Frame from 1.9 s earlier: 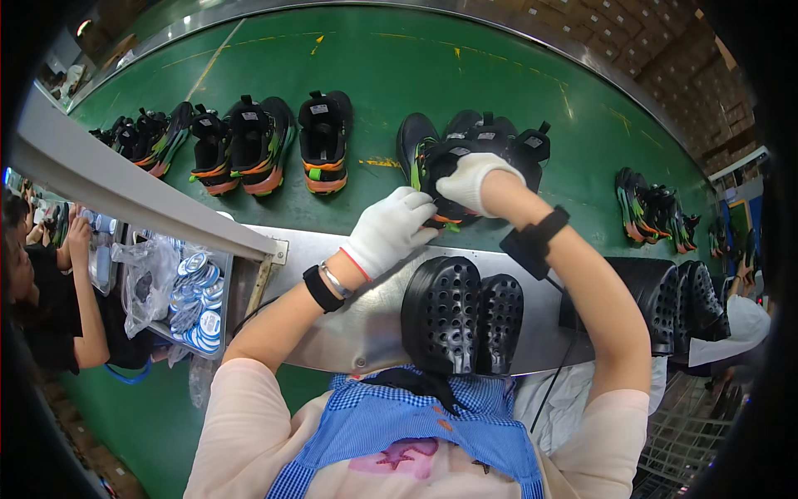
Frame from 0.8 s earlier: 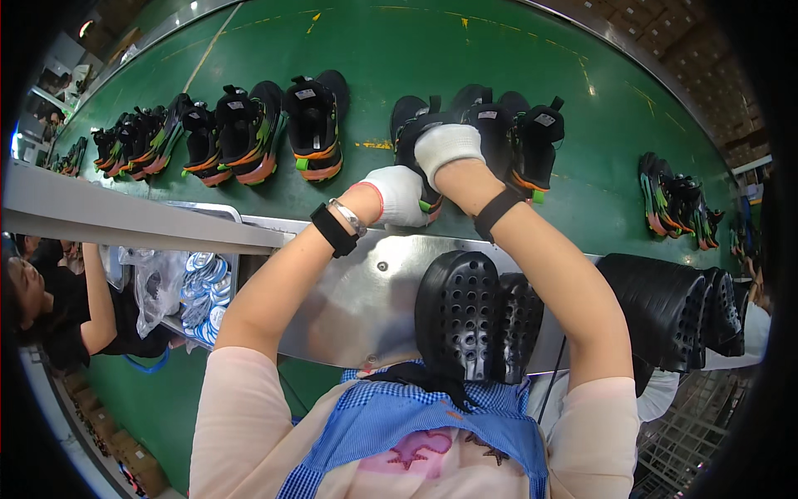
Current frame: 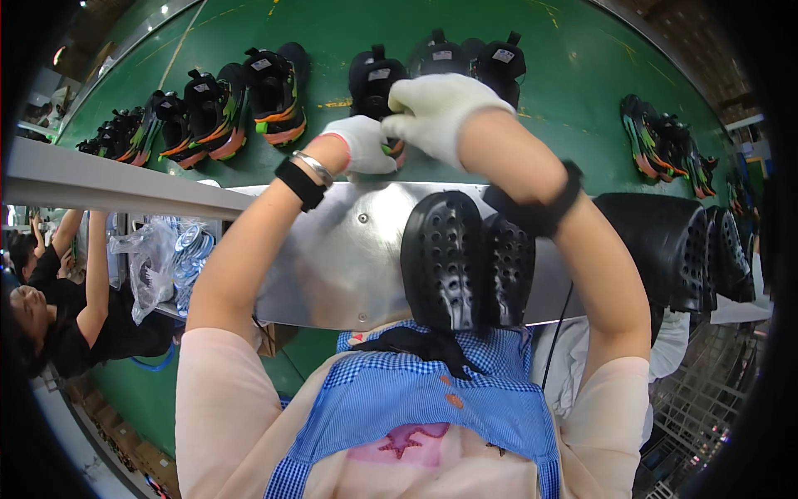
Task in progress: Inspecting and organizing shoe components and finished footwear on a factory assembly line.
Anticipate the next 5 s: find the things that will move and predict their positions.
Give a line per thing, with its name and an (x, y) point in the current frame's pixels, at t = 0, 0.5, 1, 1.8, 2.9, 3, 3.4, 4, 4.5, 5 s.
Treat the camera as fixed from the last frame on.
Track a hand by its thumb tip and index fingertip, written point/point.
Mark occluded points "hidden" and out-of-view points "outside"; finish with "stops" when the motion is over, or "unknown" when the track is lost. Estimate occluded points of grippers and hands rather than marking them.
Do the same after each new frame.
black sneaker with orange and green sole: (377, 95) (341, 81) (332, 81) stops
black sneaker with orange and green sole: (439, 61) (439, 61) (439, 61) (439, 61) (427, 87) (428, 85) (418, 82) (410, 81) (412, 80) (422, 91)
black perforated plastic shoe insert: (445, 259) (442, 244) (445, 226) (462, 123) (450, 110) (445, 105) hidden hidden hidden hidden
left hand: (398, 167)/(379, 160) (354, 127)/(337, 100) (489, 160)/(516, 156) (450, 71)/(450, 68) (451, 145)/(445, 133) (453, 143)/(448, 131) (452, 145)/(443, 131) (453, 147)/(435, 131) (444, 147)/(435, 127) (435, 142)/(414, 125)
right hand: (389, 128)/(410, 122) (453, 333)/(466, 284) (486, 324)/(504, 237) (507, 174)/(527, 180) (481, 103)/(494, 105) (470, 95)/(468, 86) (441, 98)/(445, 100) (431, 93)/(432, 86) (435, 92)/(433, 85) (580, 288)/(588, 254)

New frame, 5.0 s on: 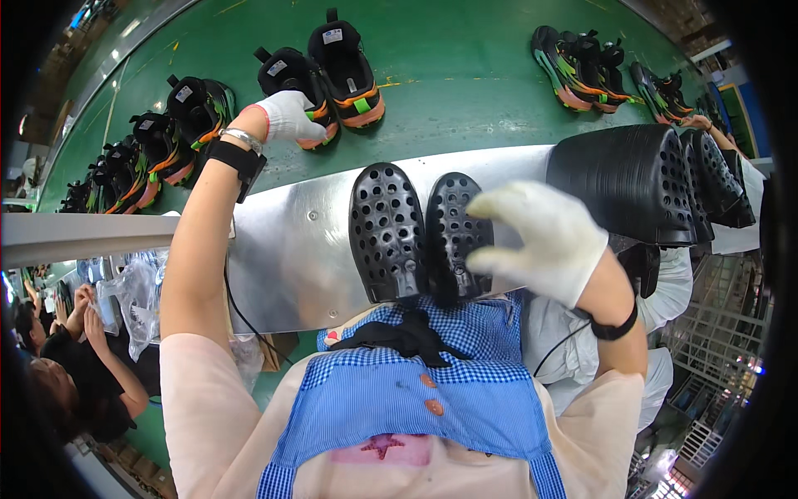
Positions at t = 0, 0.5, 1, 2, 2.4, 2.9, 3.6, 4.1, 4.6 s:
black sneaker with orange and green sole: (345, 75) (345, 75) (345, 75) (345, 75) (393, 70) (391, 73) (384, 74) (374, 73) (382, 70)
black perforated plastic shoe insert: (456, 235) (470, 232) (481, 224) (452, 96) (470, 107) (414, 83) hidden hidden hidden
left hand: (320, 137)/(302, 126) (326, 125)/(320, 99) (387, 126)/(384, 81) (391, 112)/(384, 87) (437, 125)/(426, 117) (433, 126)/(421, 118) (430, 131)/(415, 127) (428, 135)/(402, 134) (433, 135)/(412, 130)
right hand: (477, 259)/(482, 214) (473, 289)/(494, 245) (506, 306)/(525, 230) (483, 127)/(511, 127) (496, 106)/(515, 123) (424, 69)/(435, 70) (415, 94)/(409, 85) (403, 86)/(398, 83) (394, 82)/(400, 76)

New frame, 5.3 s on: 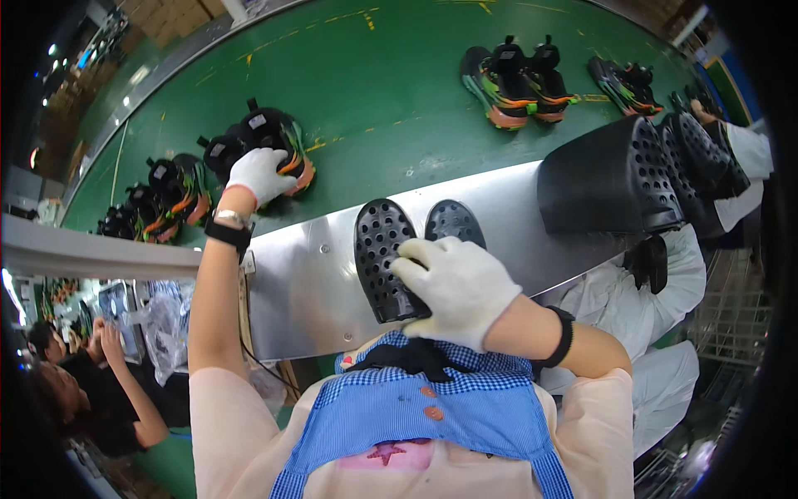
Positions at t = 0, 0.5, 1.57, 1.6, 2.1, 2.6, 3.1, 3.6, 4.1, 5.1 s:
black sneaker with orange and green sole: (278, 145) (256, 151) stops
black sneaker with orange and green sole: (496, 86) (496, 86) (496, 86) (496, 86) (490, 83) (410, 117) (400, 123) (387, 111) (389, 112) (380, 114)
black perforated plastic shoe insert: (387, 258) (397, 260) (502, 149) (504, 151) (510, 197) (522, 202) (527, 195) (464, 142) (417, 119) (400, 118)
left hand: (292, 182)/(284, 160) (378, 160)/(379, 136) (543, 96)/(536, 85) (547, 97)/(539, 87) (511, 125)/(498, 105) (425, 165)/(404, 149) (426, 177)/(401, 170) (440, 161)/(424, 155) (431, 159)/(426, 147) (424, 156)/(418, 149)
right hand: (413, 324)/(405, 270) (429, 313)/(432, 282) (511, 191)/(516, 170) (512, 186)/(516, 173) (524, 228)/(528, 227) (532, 235)/(536, 226) (532, 235)/(541, 222) (486, 173)/(509, 163) (435, 112)/(448, 109) (393, 125)/(403, 122)

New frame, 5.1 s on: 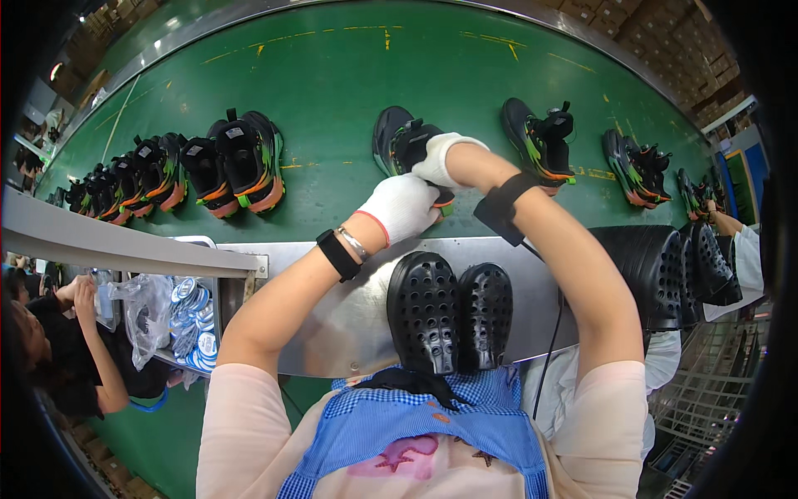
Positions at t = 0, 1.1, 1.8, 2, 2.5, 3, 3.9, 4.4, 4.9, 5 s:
black sneaker with orange and green sole: (404, 150) (397, 149) (379, 143) (370, 147) (389, 148) stops
black sneaker with orange and green sole: (540, 142) (540, 142) (540, 142) (540, 142) (540, 142) (540, 142) (513, 139) (482, 157) (482, 152) (480, 151)
black perforated plastic shoe insert: (486, 314) (486, 314) (497, 315) (500, 311) (540, 313) (569, 236) (581, 255) (567, 258) stops
left hand: (437, 206)/(432, 196) (430, 213)/(422, 194) (371, 191)/(366, 168) (372, 197)/(365, 174) (508, 220)/(499, 173) (584, 229)/(570, 198) (534, 192)/(522, 175) (500, 221)/(476, 199) stops
right hand: (413, 164)/(424, 162) (414, 158)/(424, 155) (489, 369)/(507, 322) (489, 369)/(505, 325) (531, 369)/(561, 322) (557, 304)/(584, 250) (586, 289)/(593, 286) (572, 291)/(580, 286) stops

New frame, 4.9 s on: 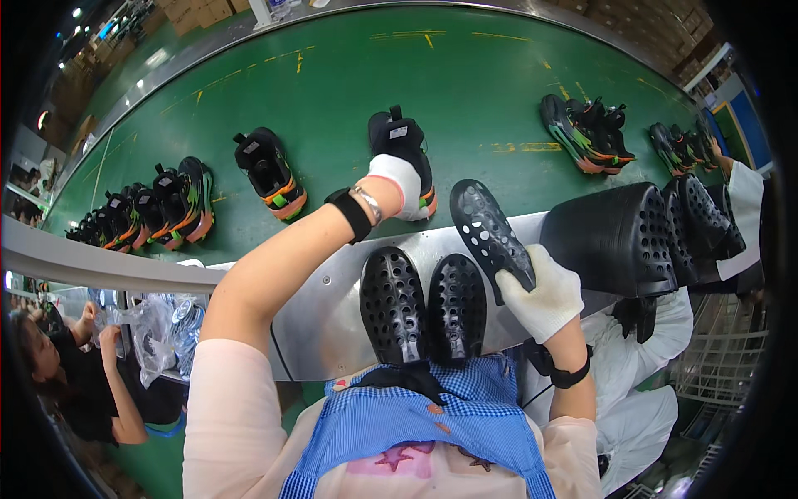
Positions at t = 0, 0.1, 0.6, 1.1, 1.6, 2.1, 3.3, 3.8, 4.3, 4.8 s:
black sneaker with orange and green sole: (401, 147) (398, 146) (397, 153) (395, 156) (389, 153) (387, 157) (375, 160) (365, 161) (366, 154) (335, 152)
black perforated plastic shoe insert: (491, 237) (490, 237) (487, 245) (465, 198) (417, 169) (416, 160) hidden hidden hidden hidden
left hand: (433, 212)/(396, 193) (433, 212)/(394, 198) (422, 219)/(397, 182) (418, 220)/(407, 211) (425, 212)/(412, 204) (419, 211)/(410, 204) (430, 212)/(411, 208) (420, 211)/(401, 215) (425, 209)/(402, 203) (370, 200)/(353, 186)
right hand: (501, 274)/(520, 267) (502, 274)/(520, 266) (503, 281)/(519, 272) (484, 219)/(505, 216) (426, 167)/(446, 169) (418, 159)/(430, 156) (403, 174)/(409, 171) (388, 164)/(388, 160) (386, 163)/(387, 155) (547, 275)/(551, 272)

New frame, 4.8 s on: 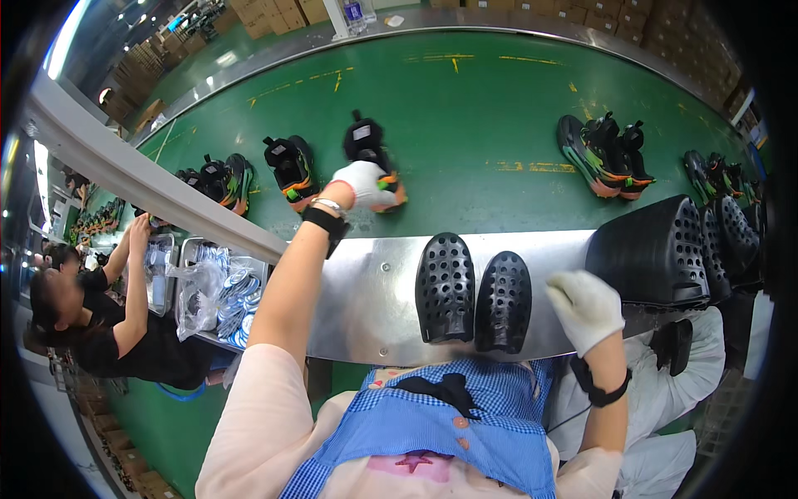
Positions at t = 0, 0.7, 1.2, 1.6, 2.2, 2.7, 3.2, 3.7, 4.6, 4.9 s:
black sneaker with orange and green sole: (370, 157) (303, 160) stops
left hand: (395, 202)/(382, 189) (384, 293)/(381, 259) (379, 337)/(380, 308) (377, 337)/(378, 310) (388, 336)/(388, 306) stops
right hand: (551, 290)/(556, 287) (546, 314)/(546, 321) (547, 318)/(547, 325) (541, 322)/(542, 322) (547, 318)/(548, 324) (549, 314)/(550, 320) stops

